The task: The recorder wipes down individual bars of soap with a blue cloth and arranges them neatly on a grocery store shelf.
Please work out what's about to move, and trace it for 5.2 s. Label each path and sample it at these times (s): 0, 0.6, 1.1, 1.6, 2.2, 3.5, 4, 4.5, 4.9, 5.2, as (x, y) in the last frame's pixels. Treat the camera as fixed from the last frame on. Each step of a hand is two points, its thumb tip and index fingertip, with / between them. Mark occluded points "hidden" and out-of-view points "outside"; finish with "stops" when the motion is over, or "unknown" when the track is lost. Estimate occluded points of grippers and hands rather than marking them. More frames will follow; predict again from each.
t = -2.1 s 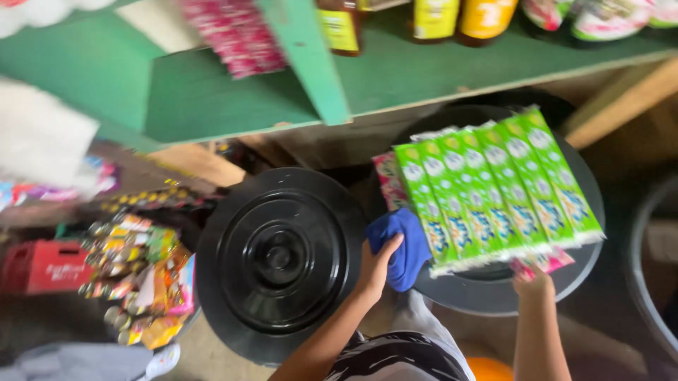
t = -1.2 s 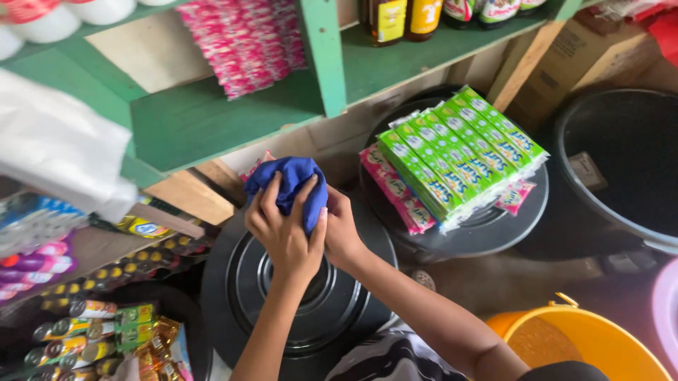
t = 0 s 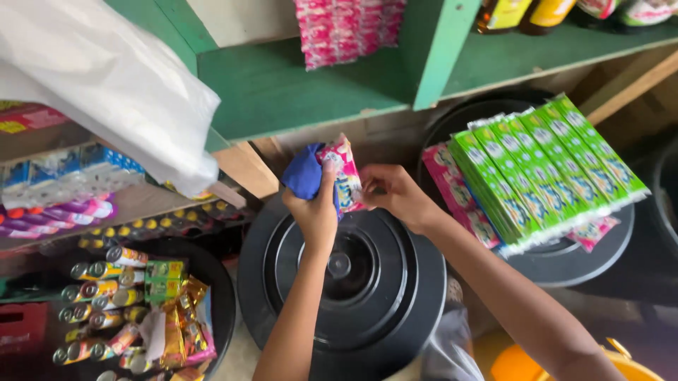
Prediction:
blue cloth: (306, 174) (257, 78) (265, 83) (264, 84) (263, 86) (301, 133) (411, 250) (486, 209) (483, 153) (531, 136)
pink Surf soap bar: (341, 173) (303, 31) outside hidden hidden hidden hidden hidden hidden hidden
pink Surf soap bar: (593, 231) (593, 231) (593, 231) (593, 231) (593, 231) (593, 231) (593, 231) (574, 226) (569, 145) (465, 127)
left hand: (336, 166)/(320, 158) (276, 77)/(260, 77) (279, 82)/(260, 88) (277, 83)/(259, 87) (278, 86)/(260, 92) (317, 128)/(302, 122) (413, 222)/(402, 238) (461, 193)/(475, 199) (458, 151)/(462, 143) (561, 146)/(520, 131)
right hand: (357, 200)/(355, 188) (320, 40)/(316, 41) outside outside outside unknown

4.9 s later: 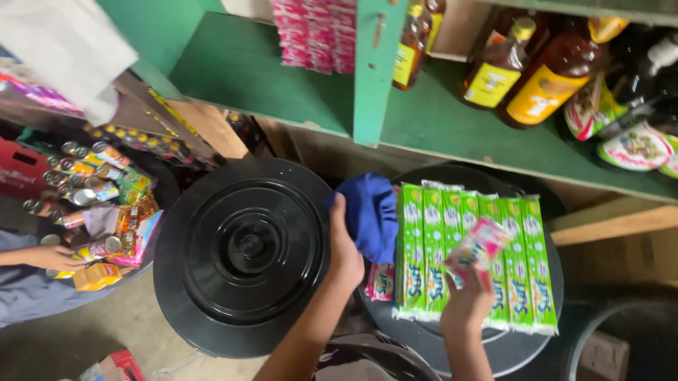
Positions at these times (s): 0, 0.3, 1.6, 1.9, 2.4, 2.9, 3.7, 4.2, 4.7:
blue cloth: (370, 215) (373, 219) (222, 171) (215, 140) (219, 86) (246, 62) (246, 65) (243, 62) (244, 59)
pink Surf soap bar: (479, 249) (358, 182) (259, 209) (231, 180) (245, 86) outside outside hidden hidden
left hand: (338, 201)/(363, 196) (391, 242)/(369, 210) (228, 175)/(235, 173) (219, 144)/(223, 141) (233, 83)/(239, 97) (255, 66)/(252, 73) (256, 69)/(251, 75) (253, 65)/(249, 75) (251, 63)/(249, 68)
right hand: (474, 268)/(474, 260) (390, 243)/(381, 231) (273, 208)/(268, 203) (256, 204)/(257, 199) (257, 108)/(256, 108) outside outside outside outside

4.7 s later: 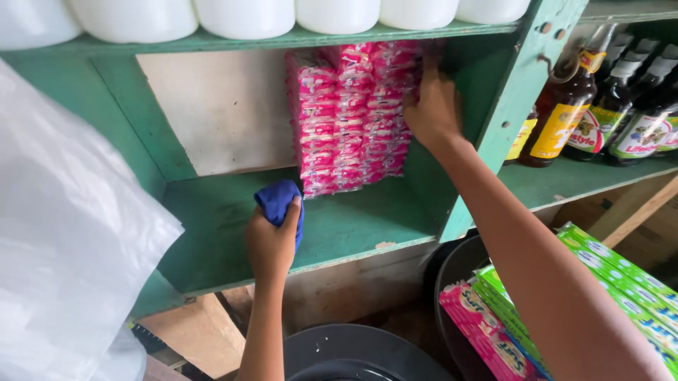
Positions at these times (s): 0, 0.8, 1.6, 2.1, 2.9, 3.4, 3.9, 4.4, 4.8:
blue cloth: (280, 203) (387, 312) outside outside outside (330, 295) (276, 201) stops
pink Surf soap bar: outside outside outside outside outside (337, 244) (396, 74) hidden hidden
left hand: (296, 204)/(284, 212) (400, 313)/(393, 322) outside outside outside/(295, 373) (317, 267)/(337, 256) (273, 219)/(264, 203) stops
right hand: (417, 98)/(429, 48) outside outside outside outside (350, 284)/(362, 278) (404, 86)/(402, 98) (383, 65)/(375, 58) (339, 90)/(360, 60)

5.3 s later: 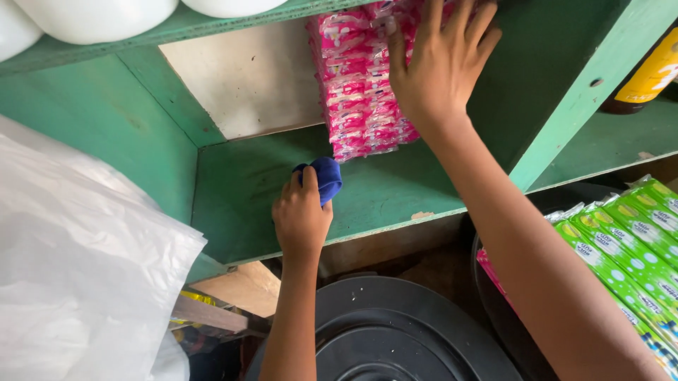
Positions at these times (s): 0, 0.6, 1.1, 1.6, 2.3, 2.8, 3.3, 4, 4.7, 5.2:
blue cloth: (323, 178) (320, 184) (438, 300) (502, 380) outside outside (322, 320) (279, 214) stops
pink Surf soap bar: outside outside outside (548, 379) outside outside outside (336, 186) (391, 56) hidden
left hand: (318, 194)/(309, 179) (317, 204)/(300, 179) (439, 289)/(428, 301) outside/(502, 375) outside outside (345, 347)/(351, 318) (291, 204)/(289, 212) (277, 213)/(264, 222) (280, 215)/(268, 225)
right hand: (401, 24)/outside (460, 296)/(472, 260) outside outside outside outside (385, 350)/(373, 334) (365, 201)/(352, 195) (363, 65)/(387, 40) (352, 73)/(351, 53)

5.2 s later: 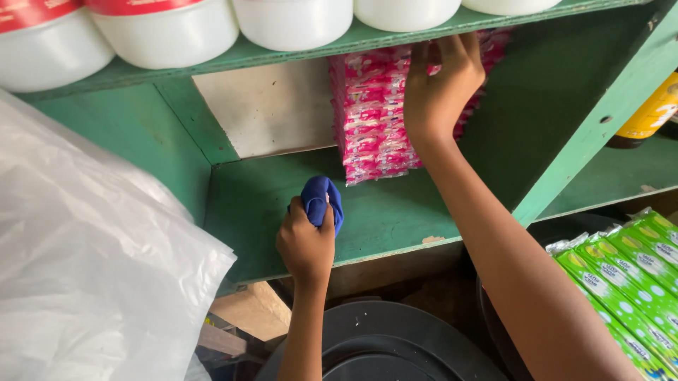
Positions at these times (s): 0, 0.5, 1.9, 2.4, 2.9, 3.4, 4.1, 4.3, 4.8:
blue cloth: (321, 201) (324, 203) (399, 262) outside outside outside (460, 359) outside outside
pink Surf soap bar: (520, 283) (520, 283) (520, 283) (520, 283) (490, 296) (546, 307) (515, 345) outside outside
left hand: (325, 202)/(311, 212) (327, 205)/(311, 211) (409, 253)/(391, 248) outside outside (497, 369)/(497, 372) (494, 353)/(451, 339) outside outside
right hand: (422, 48)/(427, 23) (411, 53)/(417, 35) (547, 378)/(538, 347) (541, 366)/(568, 347) (510, 323)/(482, 275) (555, 348)/(528, 284) outside/(517, 346) outside outside

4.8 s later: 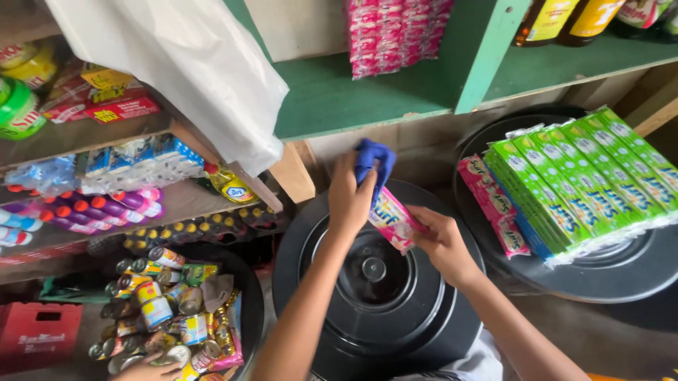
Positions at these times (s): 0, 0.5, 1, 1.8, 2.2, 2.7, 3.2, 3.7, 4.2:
blue cloth: (373, 162) (393, 196) (403, 153) (321, 107) (318, 110) (321, 111) (319, 116) (305, 120) (451, 178)
pink Surf soap bar: (394, 218) (437, 180) (436, 162) outside outside outside hidden hidden hidden
pink Surf soap bar: (511, 237) (511, 237) (511, 237) (511, 237) (511, 237) (511, 237) (511, 237) (510, 252) (500, 256)
left hand: (393, 177)/(380, 168) (411, 200)/(411, 192) (437, 152)/(424, 159) (326, 111)/(312, 105) (322, 115)/(306, 108) (325, 117)/(307, 110) (327, 121)/(306, 116) (313, 124)/(296, 124) (447, 149)/(437, 156)
right hand: (407, 234)/(398, 207) (429, 200)/(423, 192) (437, 180)/(429, 177) (375, 7)/(368, 17) outside outside (388, 102)/(388, 67) (495, 262)/(520, 258) (496, 261)/(514, 263)

